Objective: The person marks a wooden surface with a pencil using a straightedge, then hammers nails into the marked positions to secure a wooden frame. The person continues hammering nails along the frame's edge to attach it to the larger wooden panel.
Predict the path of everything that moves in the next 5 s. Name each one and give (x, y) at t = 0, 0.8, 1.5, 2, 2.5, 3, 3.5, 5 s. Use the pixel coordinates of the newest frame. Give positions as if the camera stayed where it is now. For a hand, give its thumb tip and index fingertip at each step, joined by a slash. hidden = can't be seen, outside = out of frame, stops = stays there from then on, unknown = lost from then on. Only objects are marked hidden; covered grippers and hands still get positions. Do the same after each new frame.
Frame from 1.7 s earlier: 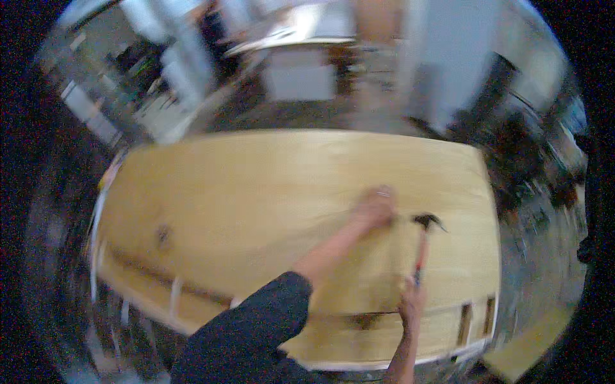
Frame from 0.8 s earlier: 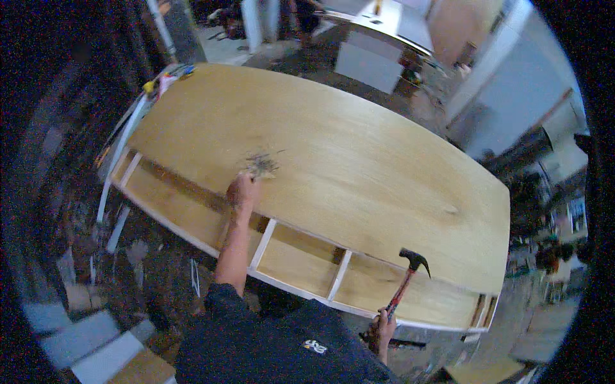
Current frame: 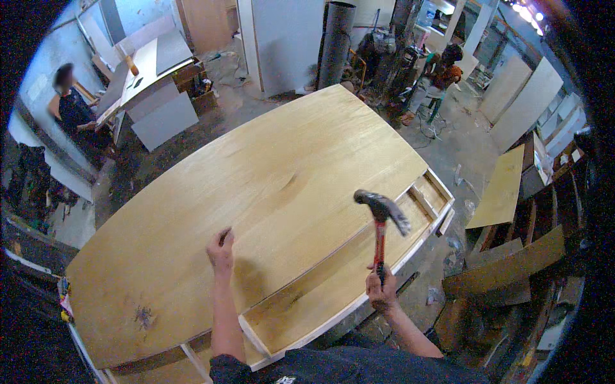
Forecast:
claw hammer with red and blue handle: (380, 235) (324, 140) (300, 127) (297, 125) (295, 124) (292, 125) (303, 153) (331, 314)
small metal nail: (229, 230) (273, 125) (274, 127) (274, 126) (271, 122) hidden hidden hidden
left hand: (230, 234)/(228, 228) (277, 123)/(266, 108) (273, 127)/(264, 110) (276, 125)/(264, 112) (271, 123)/(257, 112) (263, 125)/(255, 115) (250, 135)/(244, 124) (212, 339)/(197, 333)
right hand: (371, 272)/(368, 268) (334, 167)/(337, 170) (310, 147)/(314, 149) (309, 144)/(315, 144) (308, 144)/(313, 144) (307, 146)/(312, 147) (315, 184)/(315, 185) (335, 340)/(341, 341)

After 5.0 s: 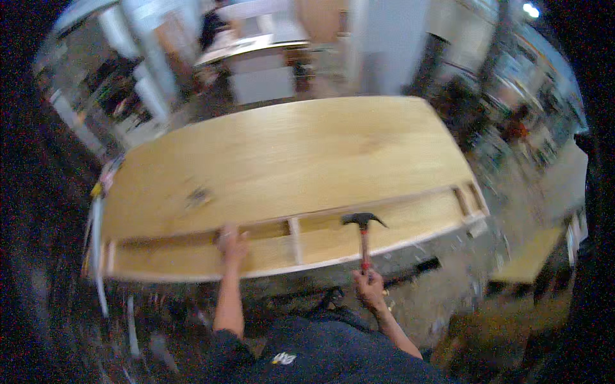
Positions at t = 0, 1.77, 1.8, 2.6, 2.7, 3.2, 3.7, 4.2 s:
claw hammer with red and blue handle: (365, 247) (370, 305) (374, 306) (437, 296) (447, 291) (439, 264) (452, 230) (478, 222)
small metal nail: hidden hidden hidden hidden (322, 194) (343, 172) (329, 182) (449, 231)
left hand: (246, 234)/(235, 224) (180, 216)/(174, 213) (180, 216)/(174, 213) (296, 202)/(298, 202) (318, 198)/(319, 195) (343, 177)/(344, 175) (327, 179)/(323, 177) (448, 230)/(447, 229)
right hand: (355, 275)/(359, 281) (353, 322)/(351, 328) (357, 324)/(356, 330) (425, 313)/(422, 316) (433, 305)/(431, 307) (434, 280)/(433, 283) (460, 247)/(455, 246) (477, 238)/(477, 245)

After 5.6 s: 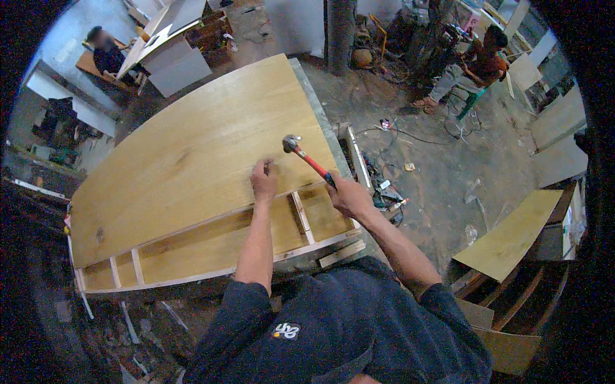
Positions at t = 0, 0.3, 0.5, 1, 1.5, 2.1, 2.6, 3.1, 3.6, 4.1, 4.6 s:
claw hammer with red and blue handle: (310, 162) (305, 161) (311, 159) (308, 163) (311, 163) (305, 160) (304, 158) (326, 174) (341, 188) (345, 182) (349, 183)
small metal nail: (271, 162) (281, 163) (285, 160) (286, 159) hidden hidden hidden hidden hidden hidden hidden
left hand: (273, 164)/(272, 162) (281, 165)/(279, 161) (284, 163)/(281, 159) (284, 160)/(282, 158) (285, 164)/(278, 154) (285, 168)/(275, 152) (284, 169)/(273, 151) (275, 193)/(267, 181) (163, 216)/(161, 220) (159, 215)/(158, 217) (170, 217)/(165, 217)
right hand: (329, 188)/(334, 179) (326, 182)/(331, 176) (324, 181)/(330, 174) (325, 189)/(329, 178) (326, 188)/(330, 176) (324, 185)/(327, 177) (326, 184)/(329, 176) (339, 199)/(344, 190) (354, 214)/(358, 206) (350, 219)/(351, 206) (351, 215)/(353, 221)

